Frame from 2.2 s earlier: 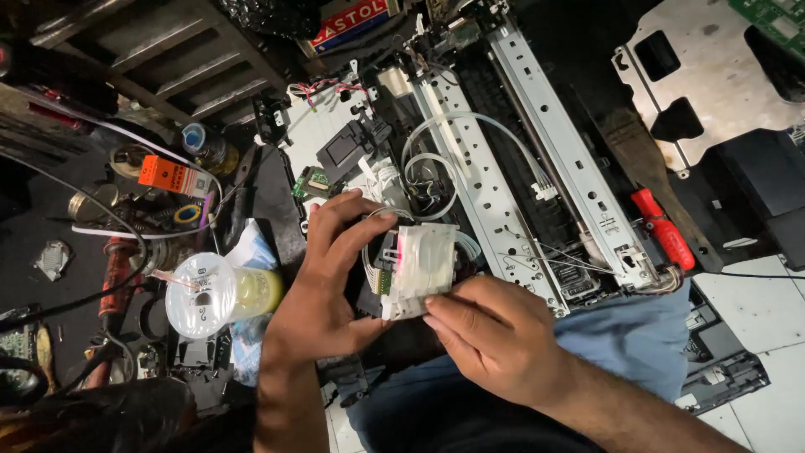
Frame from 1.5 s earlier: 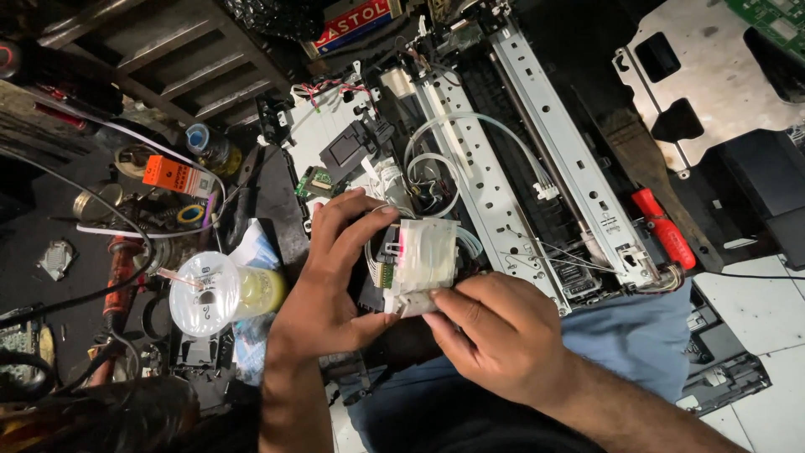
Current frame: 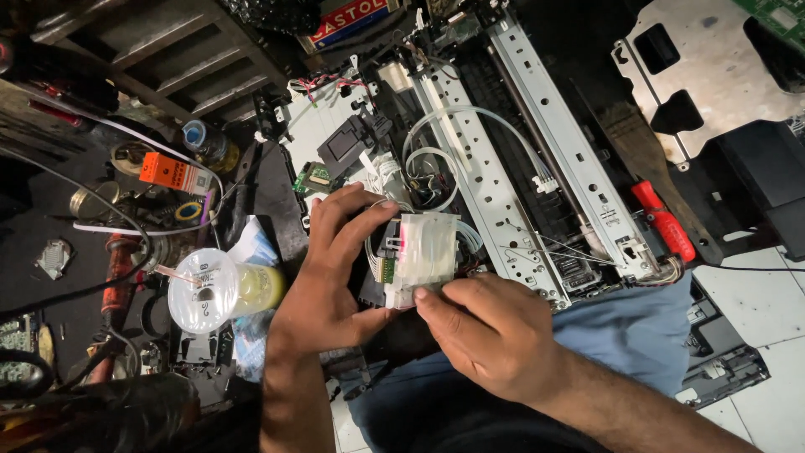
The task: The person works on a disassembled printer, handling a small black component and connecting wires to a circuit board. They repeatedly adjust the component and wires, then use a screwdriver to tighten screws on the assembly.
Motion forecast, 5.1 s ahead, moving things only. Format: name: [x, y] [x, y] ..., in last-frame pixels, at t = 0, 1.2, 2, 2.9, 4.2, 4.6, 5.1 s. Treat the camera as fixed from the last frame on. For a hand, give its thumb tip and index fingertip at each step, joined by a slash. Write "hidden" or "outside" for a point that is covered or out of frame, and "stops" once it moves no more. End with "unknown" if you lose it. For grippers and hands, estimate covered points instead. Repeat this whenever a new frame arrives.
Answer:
black ink cartridge holder with colored tabs and green circuit board: [398, 260] [401, 258] [400, 264] [410, 275] [411, 304] [406, 325] [427, 305]
left hand: [397, 308]/[394, 210] [404, 306]/[394, 209] [403, 310]/[399, 214] [399, 324]/[410, 226] [361, 349]/[355, 309] [357, 381]/[359, 346] [341, 361]/[364, 327]
right hand: [419, 298]/[415, 290] [445, 305]/[440, 296] [433, 340]/[421, 304] [496, 346]/[542, 258] [450, 355]/[495, 236] [450, 371]/[480, 238] [471, 342]/[485, 231]

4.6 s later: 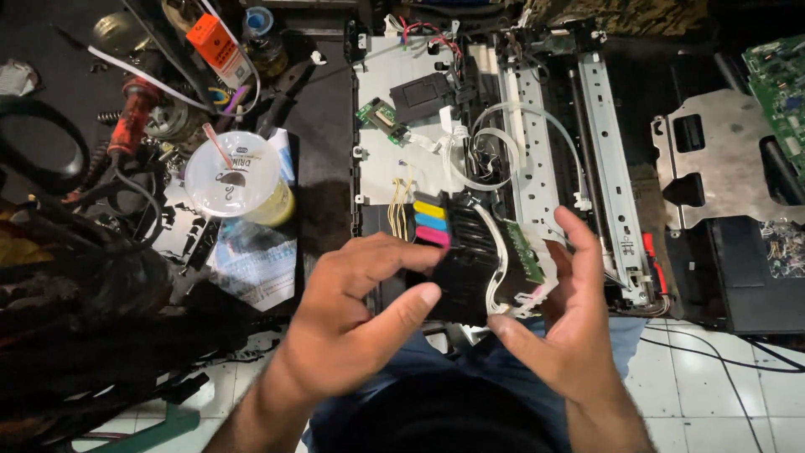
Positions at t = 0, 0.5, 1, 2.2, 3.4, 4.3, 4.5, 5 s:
black ink cartridge holder with colored tabs and green circuit board: [478, 260] [476, 258] [494, 256] [521, 224] [537, 207] [425, 273] [423, 278] [412, 286]
left hand: [437, 288]/[442, 260] [395, 277]/[423, 254] [394, 311]/[411, 292] [427, 298]/[439, 290] [416, 188]/[413, 194] [401, 285]/[397, 293] [391, 298]/[398, 291] [369, 282]/[329, 329]
right hand: [492, 318]/[555, 211] [515, 300]/[555, 209] [532, 288]/[563, 207] [574, 259]/[580, 211] [603, 247]/[603, 257] [454, 332]/[516, 236] [450, 333]/[513, 241] [443, 343]/[499, 236]

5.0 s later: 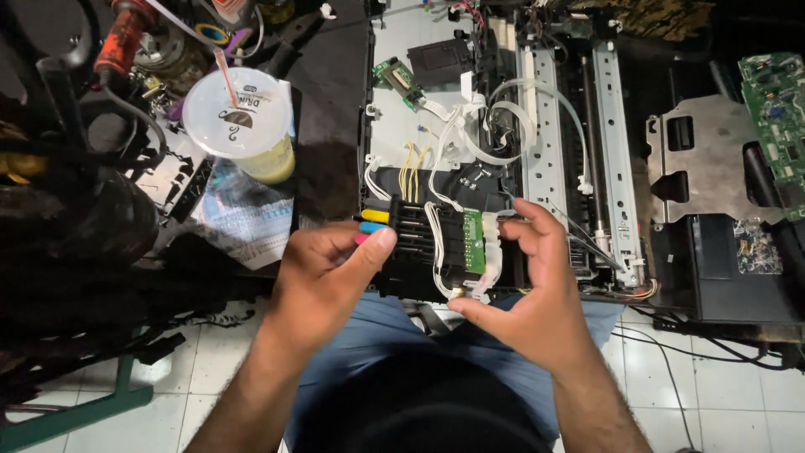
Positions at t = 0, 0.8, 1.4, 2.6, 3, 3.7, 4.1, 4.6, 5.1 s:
black ink cartridge holder with colored tabs and green circuit board: [429, 245] [425, 251] [427, 259] [414, 252] [409, 255] [410, 252] [418, 257] stops
left hand: [389, 235]/[344, 280] [390, 255]/[373, 277] [385, 268]/[381, 292] [386, 252]/[379, 249] [375, 252]/[374, 256] [372, 245]/[367, 245] [377, 253]/[363, 266] [382, 256]/[374, 277] [399, 284]/[361, 260]
right hand: [452, 307]/[517, 203] [460, 301]/[496, 235] [465, 292]/[496, 264] [464, 338]/[473, 305] [442, 350]/[449, 294] [457, 331]/[463, 309] [452, 336]/[470, 280] [438, 329]/[449, 273] [442, 339]/[451, 273]

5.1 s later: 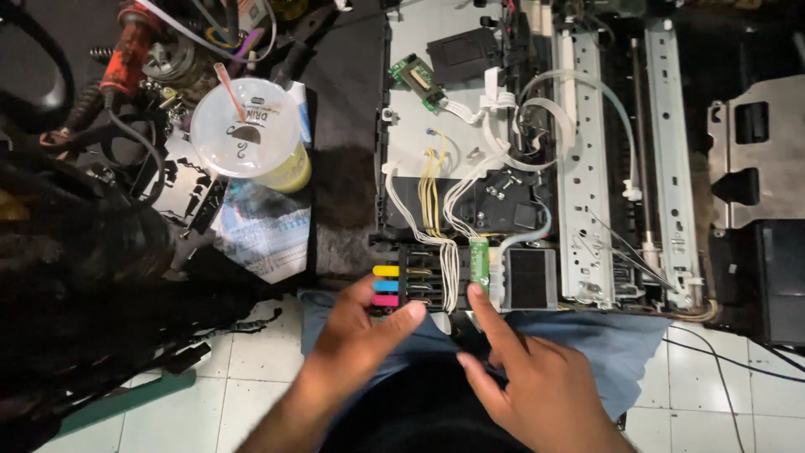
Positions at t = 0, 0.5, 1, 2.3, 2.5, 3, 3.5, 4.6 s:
black ink cartridge holder with colored tabs and green circuit board: [438, 276] [438, 278] [424, 280] [449, 262] stops
left hand: [419, 306]/[382, 272] [420, 295]/[414, 314] [413, 297]/[409, 273] [523, 270]/[501, 255] [521, 269]/[500, 257] [531, 269]/[497, 239] [517, 270]/[508, 239] [515, 270]/[522, 238]
right hand: [467, 360]/[477, 293] [481, 351]/[476, 292] [528, 437]/[527, 357] [536, 234]/[543, 248] [532, 237]/[541, 239] [534, 233]/[553, 238] [531, 236]/[542, 234] [538, 220]/[561, 226]

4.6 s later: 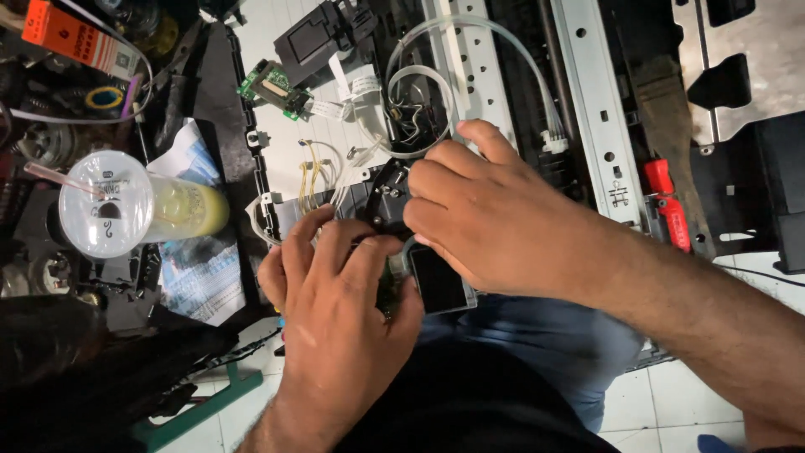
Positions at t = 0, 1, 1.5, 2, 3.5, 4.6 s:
left hand: [402, 283]/[397, 250] [407, 285]/[398, 254] [406, 281]/[397, 257] [447, 229]/[432, 237] [421, 238]/[424, 237] [418, 224]/[414, 227]
right hand: [418, 221]/[438, 225] [430, 218]/[420, 226] [550, 198]/[550, 177] [515, 254]/[479, 225] [512, 249]/[468, 241] [495, 257]/[457, 235]

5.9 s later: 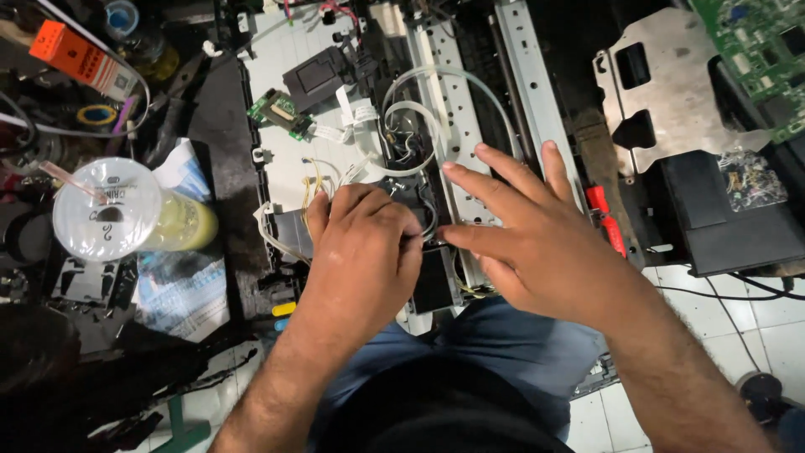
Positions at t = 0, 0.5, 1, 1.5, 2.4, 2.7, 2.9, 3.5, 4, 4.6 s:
left hand: [413, 239]/[408, 244] [409, 243]/[408, 244] [392, 250]/[407, 230] [388, 246]/[407, 227] [404, 248]/[412, 245] [365, 241]/[401, 225] [379, 259]/[382, 244] [392, 260]/[389, 258] [386, 273]/[388, 258] [386, 273]/[387, 264]
right hand: [485, 248]/[451, 243] [474, 248]/[457, 235] [472, 252]/[452, 240] [474, 253]/[448, 251] [484, 252]/[454, 251] [483, 259]/[434, 247] [471, 257]/[441, 248] [422, 246]/[425, 241] [408, 245]/[419, 248] [405, 247]/[419, 249]

